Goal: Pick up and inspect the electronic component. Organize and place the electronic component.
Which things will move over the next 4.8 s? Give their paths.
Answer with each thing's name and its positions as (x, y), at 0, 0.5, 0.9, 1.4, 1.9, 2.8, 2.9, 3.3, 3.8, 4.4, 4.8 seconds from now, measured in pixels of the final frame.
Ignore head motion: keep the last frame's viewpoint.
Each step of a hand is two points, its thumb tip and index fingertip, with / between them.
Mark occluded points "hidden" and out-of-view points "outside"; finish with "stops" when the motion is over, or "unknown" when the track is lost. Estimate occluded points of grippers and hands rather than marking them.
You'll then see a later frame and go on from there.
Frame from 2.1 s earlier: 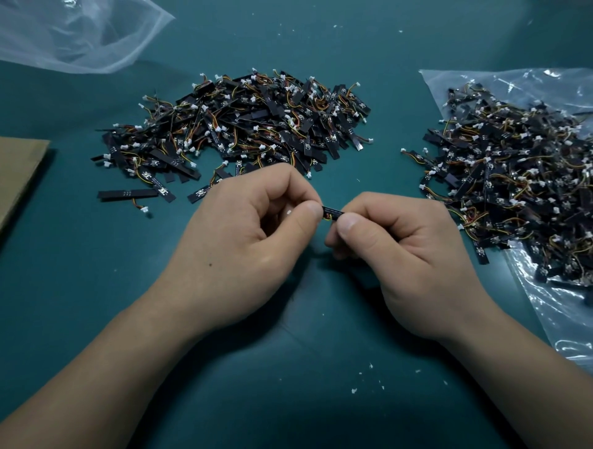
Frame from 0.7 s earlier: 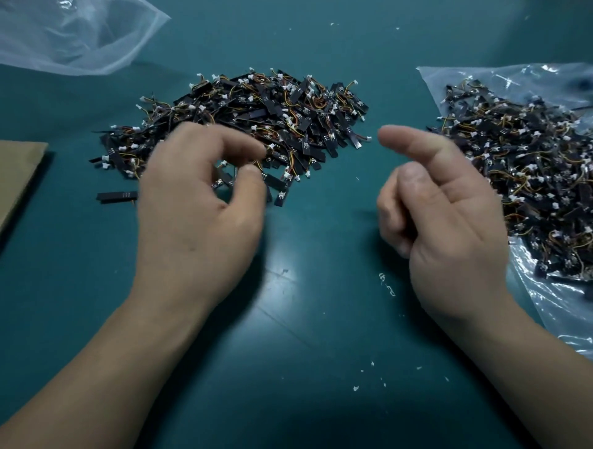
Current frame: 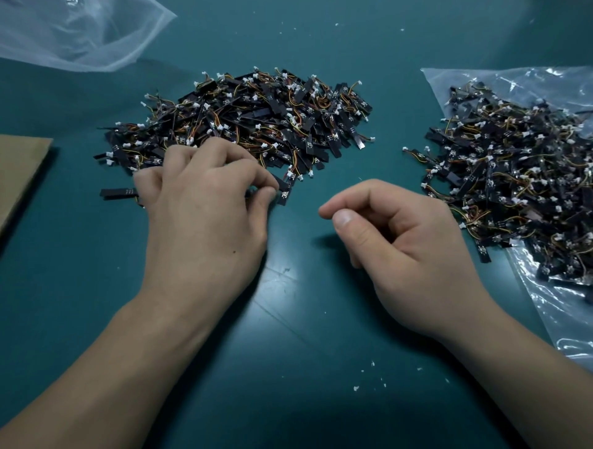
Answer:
black circuit strip with wired connector: (276, 183) (276, 183) (269, 177) (293, 170) (328, 193) (332, 199) (332, 199) (330, 203) (329, 211) (332, 208) (330, 206)
left hand: (267, 186)/(270, 189) (249, 178)/(260, 164) (246, 174)/(249, 185) (259, 162)/(262, 172) (299, 183)/(306, 194) (314, 193)/(310, 216) (315, 191)/(310, 219) (318, 187)/(318, 216) (315, 205)/(308, 231) (317, 197)/(316, 225) (314, 196)/(312, 222)
right hand: (338, 213)/(325, 220) (337, 216)/(322, 223) (335, 219)/(321, 224) (347, 207)/(340, 182) (343, 197)/(345, 206) (353, 193)/(339, 223) (352, 193)/(340, 222) (343, 202)/(334, 227) (342, 209)/(333, 236) stops

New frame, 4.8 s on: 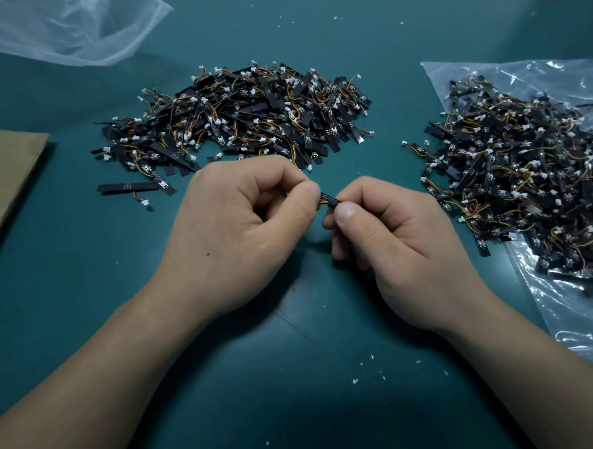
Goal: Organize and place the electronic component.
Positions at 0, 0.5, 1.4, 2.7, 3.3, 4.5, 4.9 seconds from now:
black circuit strip with wired connector: (328, 199) (327, 200) (321, 218) hidden hidden hidden hidden
black circuit strip with wired connector: hidden hidden hidden (284, 183) (279, 185) (330, 192) (335, 191)
left hand: (313, 189)/(310, 216) (313, 189)/(308, 218) (303, 198)/(297, 230) (300, 182)/(275, 190) (269, 172)/(262, 188) (319, 180)/(319, 184) (321, 188)/(325, 189)
right hand: (342, 203)/(332, 228) (336, 203)/(330, 230) (345, 215)/(356, 261) (342, 200)/(327, 213) (353, 189)/(339, 205) (342, 194)/(339, 207) (353, 183)/(336, 210)

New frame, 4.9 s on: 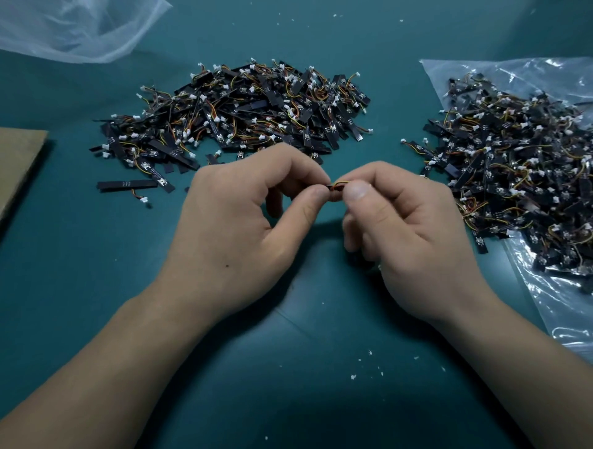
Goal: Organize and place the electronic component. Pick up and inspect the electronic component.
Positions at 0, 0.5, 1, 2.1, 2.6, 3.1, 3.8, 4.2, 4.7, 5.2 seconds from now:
black circuit strip with wired connector: (334, 188) (333, 187) (334, 193) (345, 181) (340, 195) (337, 203) (335, 200) (333, 205) (331, 204) (324, 232)
left hand: (319, 185)/(324, 186) (310, 162)/(319, 201) (317, 180)/(315, 218) (321, 176)/(323, 177) (326, 195)/(326, 216) (322, 203)/(322, 231) (322, 199)/(321, 229) (320, 202)/(314, 233) (319, 200)/(314, 229) (307, 214)/(290, 243)
right hand: (352, 180)/(334, 207) (362, 176)/(347, 214) (354, 183)/(342, 220) (375, 169)/(345, 233) (362, 182)/(345, 226) (347, 203)/(336, 228) (348, 197)/(335, 228) (351, 199)/(343, 243) (347, 197)/(342, 245) (365, 208)/(365, 267)

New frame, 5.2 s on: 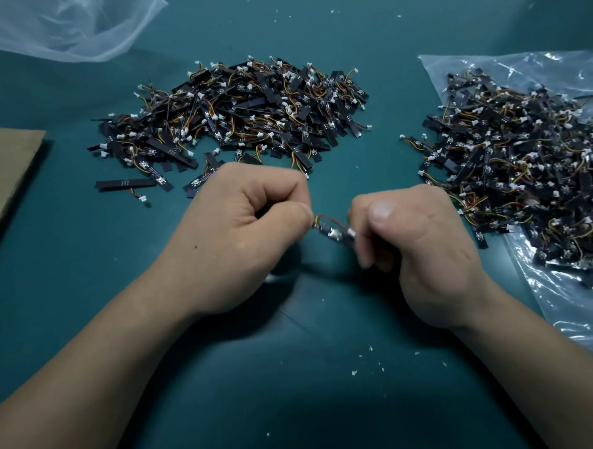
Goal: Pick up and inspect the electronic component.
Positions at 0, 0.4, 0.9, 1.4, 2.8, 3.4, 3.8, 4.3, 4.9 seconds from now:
black circuit strip with wired connector: (323, 228) (317, 236) (332, 211) hidden hidden hidden hidden hidden hidden
black circuit strip with wired connector: hidden hidden hidden hidden (338, 179) (328, 191) (330, 199) (327, 191) (326, 195)
left hand: (306, 210)/(290, 240) (306, 215)/(281, 242) (294, 161)/(313, 166) (310, 212)/(315, 173) (327, 174)/(308, 174) (311, 176)/(313, 189) (313, 183)/(311, 201) (311, 175)/(317, 193) (315, 179)/(307, 210)
right hand: (364, 204)/(365, 262) (335, 223)/(354, 263) (350, 213)/(361, 257) (340, 189)/(322, 213) (339, 189)/(335, 205) (342, 199)/(340, 233) (345, 204)/(342, 239) (340, 197)/(330, 227) (335, 205)/(329, 234)

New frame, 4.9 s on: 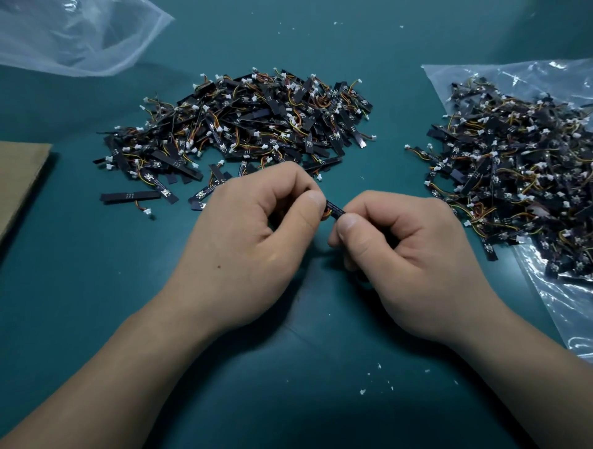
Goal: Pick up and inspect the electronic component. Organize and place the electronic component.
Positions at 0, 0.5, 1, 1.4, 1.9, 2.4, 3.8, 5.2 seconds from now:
black circuit strip with wired connector: (333, 208) (321, 213) (319, 216) (327, 219) (331, 226) hidden hidden hidden
black circuit strip with wired connector: hidden (314, 188) (314, 188) (314, 188) (314, 188) (314, 188) (334, 201) (330, 203)
left hand: (321, 192)/(313, 224) (306, 193)/(297, 226) (305, 196)/(296, 227) (312, 193)/(305, 229) (321, 191)/(326, 220) (267, 178)/(288, 150) (316, 193)/(321, 203) (315, 197)/(303, 227)
right hand: (341, 219)/(336, 248) (329, 222)/(337, 255) (325, 225)/(360, 266) (346, 231)/(356, 271) (341, 242)/(370, 283) (328, 222)/(312, 194) (348, 200)/(339, 226) (350, 202)/(351, 237)

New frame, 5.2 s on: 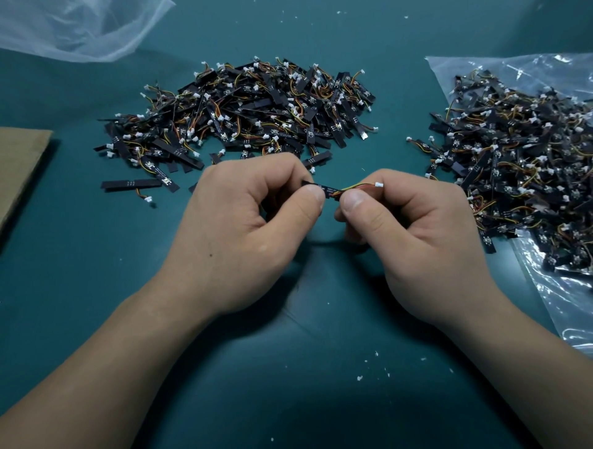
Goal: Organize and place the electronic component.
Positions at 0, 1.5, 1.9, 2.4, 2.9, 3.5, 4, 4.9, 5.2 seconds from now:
black circuit strip with wired connector: (331, 193) (325, 213) (328, 232) hidden hidden hidden hidden hidden hidden
black circuit strip with wired connector: (316, 160) (316, 160) (316, 160) (316, 160) (310, 161) (332, 187) (340, 223) (339, 211) (335, 207)
left hand: (316, 187)/(304, 216) (306, 203)/(290, 233) (313, 210)/(296, 239) (296, 188)/(307, 174) (303, 169)/(306, 164) (316, 184)/(313, 186) (333, 204)/(330, 204) (323, 210)/(307, 243) (318, 203)/(304, 234)
right hand: (351, 192)/(351, 227) (344, 207)/(342, 244) (337, 243)/(370, 279) (366, 178)/(351, 178) (355, 190)/(352, 168) (339, 192)/(343, 228) (352, 217)/(374, 255) (354, 207)/(358, 253) (347, 210)/(348, 255)

